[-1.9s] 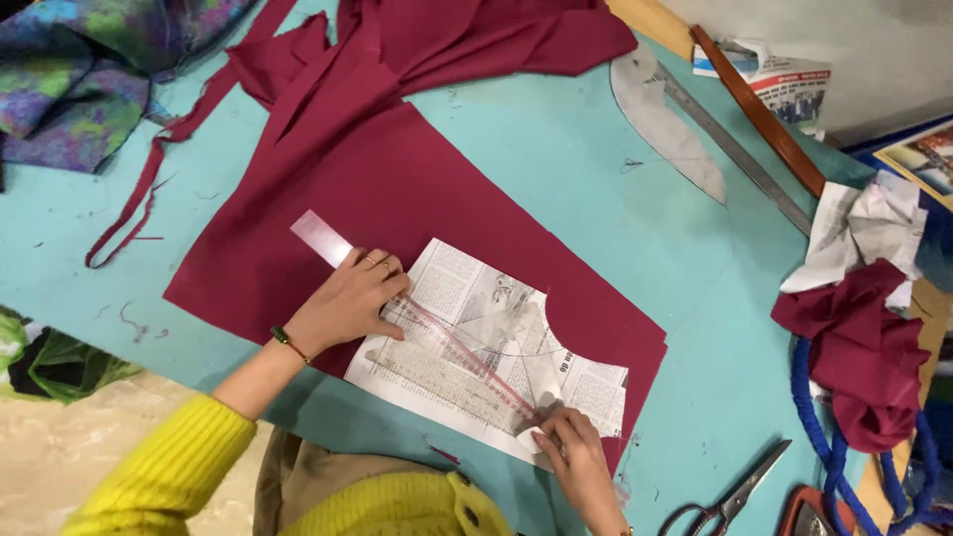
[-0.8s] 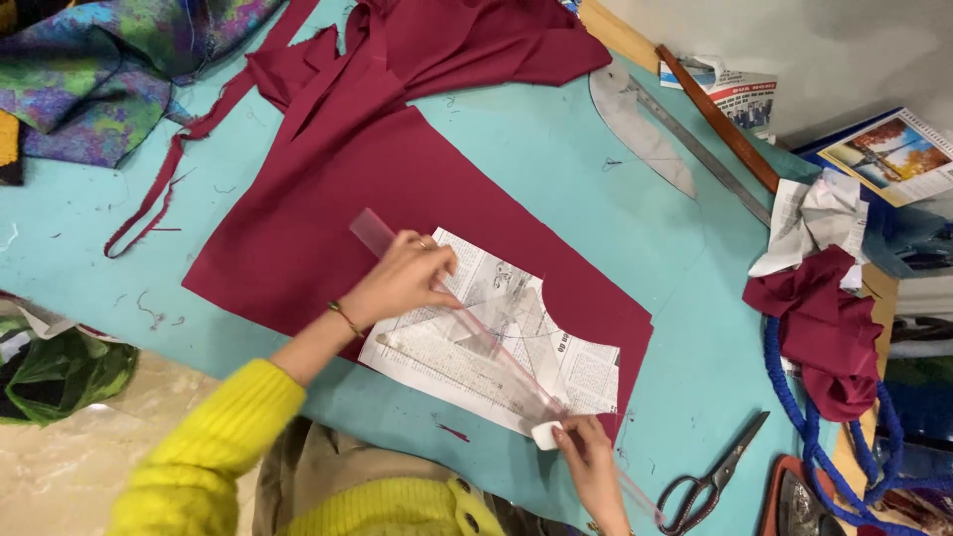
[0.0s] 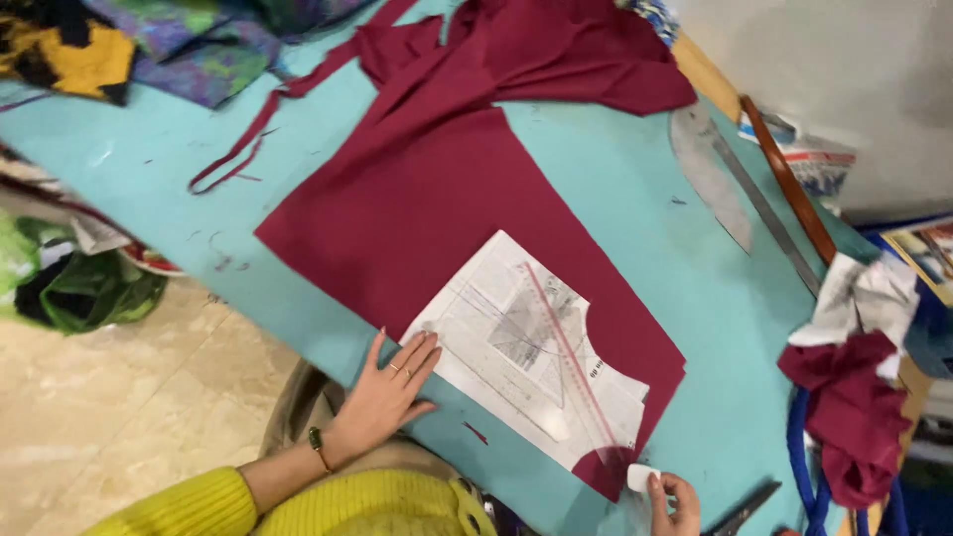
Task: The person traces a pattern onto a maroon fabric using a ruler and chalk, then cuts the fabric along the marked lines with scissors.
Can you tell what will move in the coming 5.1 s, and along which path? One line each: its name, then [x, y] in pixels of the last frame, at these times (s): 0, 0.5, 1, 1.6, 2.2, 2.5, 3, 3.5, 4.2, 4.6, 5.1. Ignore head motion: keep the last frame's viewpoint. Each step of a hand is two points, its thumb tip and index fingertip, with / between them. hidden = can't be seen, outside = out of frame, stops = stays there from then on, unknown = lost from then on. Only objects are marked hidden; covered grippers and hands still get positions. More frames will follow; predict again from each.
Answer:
white tailor's chalk: [642, 478] [427, 331] [394, 341] [420, 311] [450, 273] [442, 286] [463, 266] [456, 274] [478, 255] [495, 233] [490, 241]
left hand: [438, 407]/[440, 348] [439, 404]/[424, 347] [442, 394]/[424, 350] [444, 370]/[430, 342] [452, 368]/[428, 341] [493, 351]/[471, 310] [493, 352]/[468, 308] [498, 331]/[481, 283] [513, 317]/[497, 272] [513, 314]/[500, 269] [512, 311]/[503, 264]
right hand: [653, 481]/[653, 485] [429, 338]/[422, 328] [397, 332]/[402, 335] [427, 304]/[426, 303] [463, 266]/[460, 267] [452, 277]/[450, 280] [473, 261]/[470, 262] [462, 267]/[468, 267] [486, 245]/[488, 247] [507, 222]/[504, 227] [504, 231]/[500, 233]

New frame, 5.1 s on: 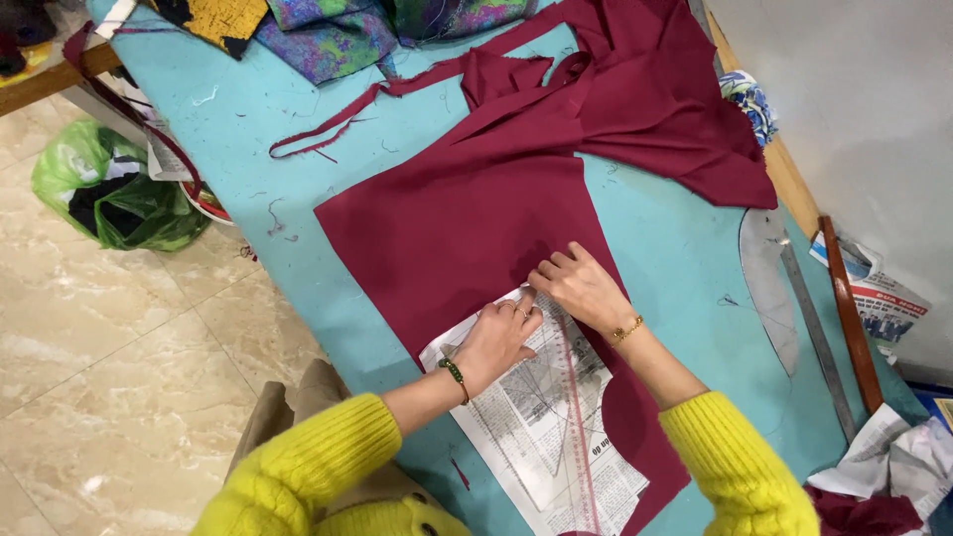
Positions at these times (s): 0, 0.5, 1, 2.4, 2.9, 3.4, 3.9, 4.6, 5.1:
long clear plastic ruler: [573, 436] [573, 436] [573, 436] [573, 436] [573, 436] [571, 483] [578, 509] [588, 498] [645, 497]
white tailor's chalk: [527, 284] [558, 264] [555, 276] [633, 369] [653, 393] outside outside outside outside
newspaper bodice pattern: [533, 405] [533, 405] [533, 405] [533, 405] [533, 405] [533, 405] [533, 405] [536, 430] [536, 423]
left hand: [527, 360]/[533, 311] [529, 352]/[532, 308] [529, 352]/[542, 299] [580, 413]/[605, 376] [585, 407]/[608, 373] [532, 347]/[537, 309] [473, 362]/[475, 319] [454, 414]/[442, 376] [426, 404]/[402, 404]
right hand: [544, 280]/[540, 280] [567, 264]/[576, 267] [561, 280]/[562, 279] [626, 372]/[623, 365] [647, 412]/[641, 400] outside outside outside outside

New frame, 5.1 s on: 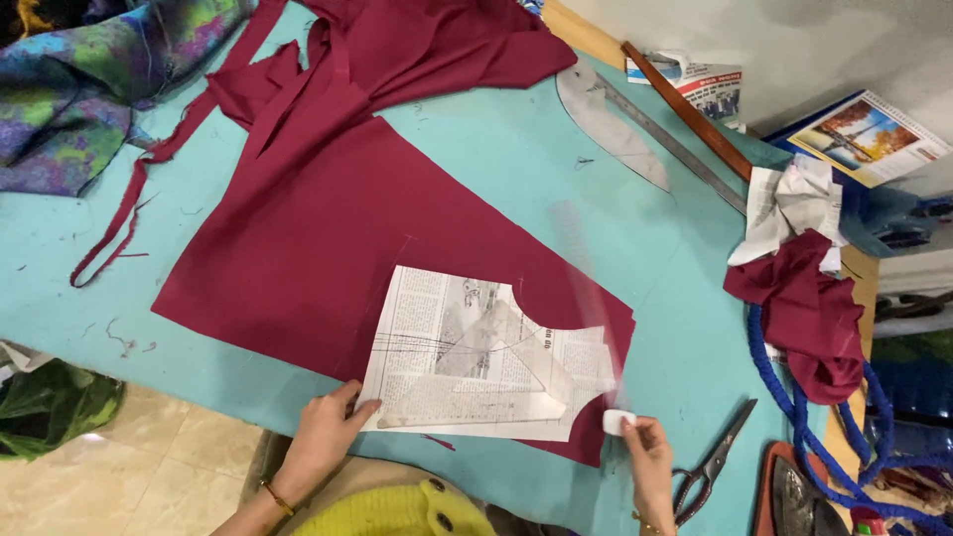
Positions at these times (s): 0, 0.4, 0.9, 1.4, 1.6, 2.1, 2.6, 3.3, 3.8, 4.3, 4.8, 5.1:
long clear plastic ruler: [606, 357] [667, 362] stops
white tailor's chalk: [616, 423] [650, 408] [646, 406] [646, 406] [646, 406] [646, 406] [646, 406] [646, 406] [646, 406] [648, 407] [653, 411] [661, 417]
clear triangular set square: [485, 375] [485, 375] [480, 368] [487, 363] [497, 369] [499, 365] [576, 320] [711, 331] [700, 329] stops
left hand: [375, 402]/[353, 416] [370, 388]/[359, 386] [366, 390]/[357, 388] [361, 386]/[351, 373] [364, 376]/[349, 357] [355, 362]/[341, 347] [353, 361]/[340, 350] [352, 354]/[337, 346] [359, 356]/[337, 345] [354, 367]/[333, 347] stops
right hand: [627, 423]/[628, 426] [655, 411]/[673, 409] [538, 386]/[547, 362] [543, 386]/[555, 363] [549, 391]/[564, 373] [546, 392]/[559, 372] [617, 372]/[635, 354] [719, 370]/[741, 377] [664, 387]/[672, 380] [635, 415]/[656, 403] [654, 413]/[662, 419] [660, 418]/[671, 430]

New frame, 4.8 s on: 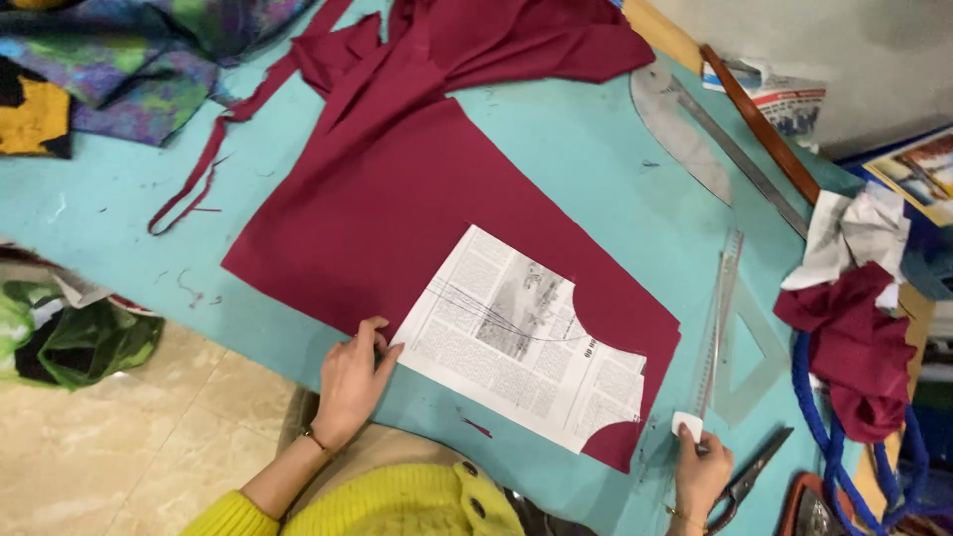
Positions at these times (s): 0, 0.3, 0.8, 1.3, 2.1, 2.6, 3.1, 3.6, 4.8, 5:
long clear plastic ruler: [703, 378] [701, 382] [704, 383] [711, 368] [533, 282] [525, 265] stops
white tailor's chalk: [686, 426] [692, 432] [707, 435] [719, 430] [581, 286] [598, 280] [620, 277] [615, 279] [530, 232] [602, 271]
newspaper bodice pattern: [515, 339] [520, 340] [529, 333] [617, 140] [586, 139] stops
left hand: [399, 346]/[385, 327] [400, 345]/[387, 326] [436, 305]/[428, 307] [542, 137]/[543, 140] [477, 295]/[472, 248] [475, 288]/[469, 243] [475, 290]/[468, 244] [475, 290]/[467, 245] [515, 315]/[513, 271] [514, 313]/[514, 268]
right hand: [683, 426]/[690, 434] [687, 432]/[696, 446] [705, 434]/[702, 441] [721, 433]/[705, 442] [582, 295]/[581, 300] [601, 289]/[598, 298] [622, 288]/[616, 292] [620, 292]/[614, 297] [529, 248]/[523, 241] [604, 286]/[595, 280]

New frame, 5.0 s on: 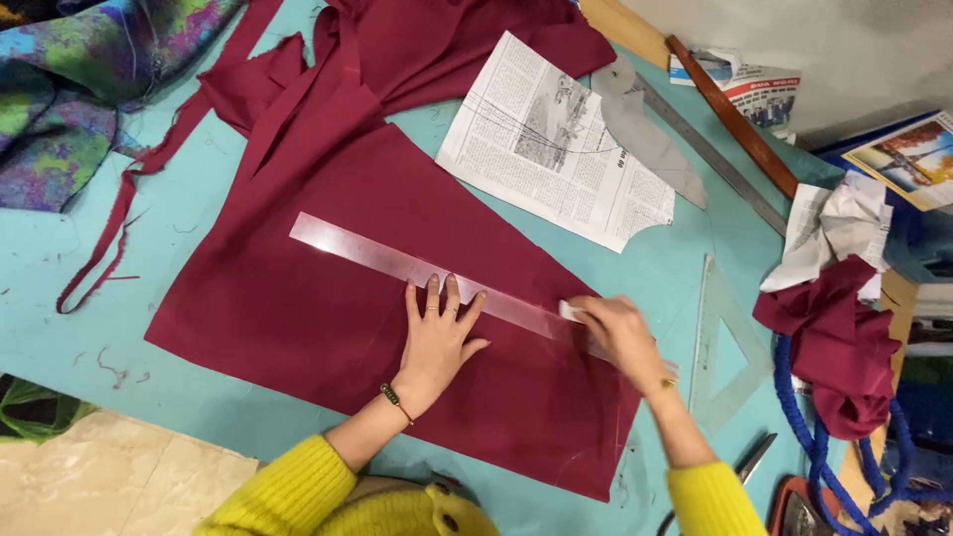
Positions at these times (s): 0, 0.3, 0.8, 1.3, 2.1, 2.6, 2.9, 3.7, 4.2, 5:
long clear plastic ruler: [485, 301] [487, 303] [489, 302] [452, 416] outside outside outside outside outside outside
white tailor's chalk: [570, 310] [622, 351] [585, 383] [523, 463] [429, 503] [472, 437] [455, 416] [426, 381] [422, 374] [451, 370]
left hand: [486, 345]/[482, 297] [483, 325]/[477, 291] [475, 309]/[463, 293] [446, 411]/[422, 400] outside [328, 518]/[333, 481] [330, 518]/[328, 480] [334, 515]/[331, 477] stops
right hand: [577, 313]/[568, 308] [630, 360]/[633, 341] [592, 386]/[589, 388] [526, 460]/[528, 463] [435, 489]/[439, 495] [481, 428]/[480, 434] [460, 418]/[465, 405] [430, 379]/[433, 381] [426, 376]/[425, 366] [454, 373]/[452, 367]

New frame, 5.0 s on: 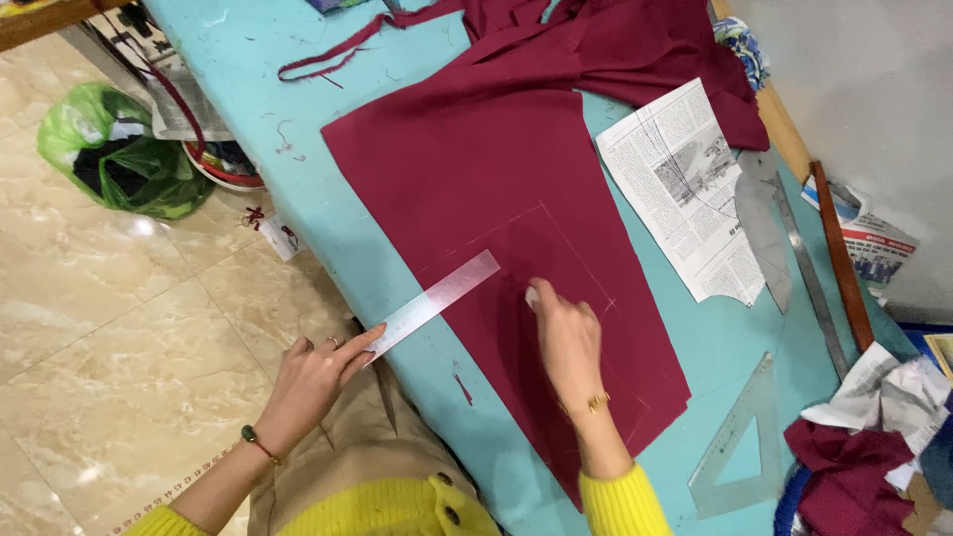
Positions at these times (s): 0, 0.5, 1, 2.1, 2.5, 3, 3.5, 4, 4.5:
long clear plastic ruler: [323, 378] [383, 433] [385, 438] [339, 412] [439, 274] [477, 267] [473, 257] [474, 256] [474, 263]
white tailor's chalk: [532, 295] [561, 343] [554, 336] [528, 402] [533, 381] [570, 374] [590, 376] [575, 348] [492, 225]
left hand: [366, 354]/[380, 324] [411, 425]/[434, 392] [418, 428]/[434, 394] [414, 408]/[447, 399] [485, 299]/[496, 277] [453, 243]/[467, 234] [455, 241]/[469, 228] [455, 240]/[468, 228] [467, 330]/[485, 300]
right hand: [534, 298]/[533, 294] [566, 350]/[569, 337] [558, 341]/[563, 329] [537, 404]/[534, 397] [545, 382]/[540, 383] [582, 377]/[577, 381] [600, 382]/[590, 384] [584, 357]/[581, 357] [493, 229]/[493, 219]

